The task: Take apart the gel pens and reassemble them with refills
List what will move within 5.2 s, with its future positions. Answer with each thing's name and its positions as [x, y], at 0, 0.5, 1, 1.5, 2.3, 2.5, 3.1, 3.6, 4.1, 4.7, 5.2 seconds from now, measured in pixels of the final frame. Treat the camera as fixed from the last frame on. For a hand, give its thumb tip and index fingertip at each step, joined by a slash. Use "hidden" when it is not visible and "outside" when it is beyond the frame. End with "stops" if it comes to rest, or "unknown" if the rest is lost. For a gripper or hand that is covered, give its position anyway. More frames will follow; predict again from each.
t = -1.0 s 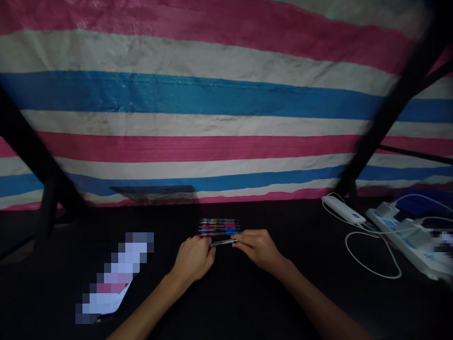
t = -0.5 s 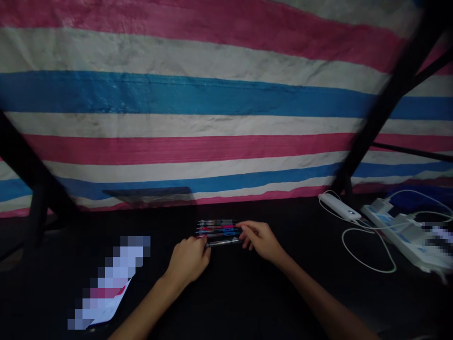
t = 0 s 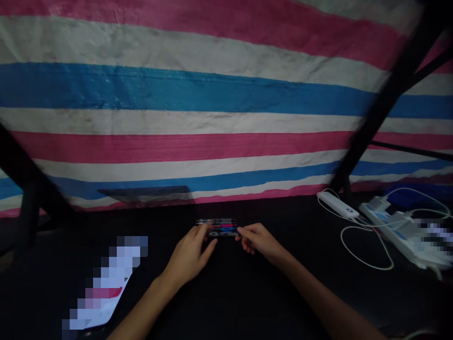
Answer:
clear gel pen with dark grip: [222, 234] [225, 232] [225, 230] [224, 230] [222, 226] [220, 223] [214, 219] [217, 221] [220, 222] [223, 225] [224, 229]
clear pen barrel: hidden hidden hidden hidden [241, 224] [244, 219] [248, 212] [244, 215] [240, 218] hidden hidden
left hand: [214, 241]/[215, 231] [211, 237]/[215, 233] [210, 234]/[213, 230] [209, 234]/[212, 230] [206, 230]/[210, 229] [204, 228]/[208, 225] [198, 224]/[200, 218] [202, 226]/[202, 220] [207, 229]/[208, 223] [208, 231]/[208, 225] [209, 231]/[210, 226]
right hand: [238, 228]/[237, 241] [241, 233]/[239, 237] [243, 221]/[241, 236] [242, 228]/[242, 230] [246, 227]/[248, 224] [249, 223]/[249, 217] [260, 211]/[257, 209] [256, 215]/[254, 212] [251, 219]/[249, 215] [243, 230]/[242, 215] [242, 231]/[241, 228]

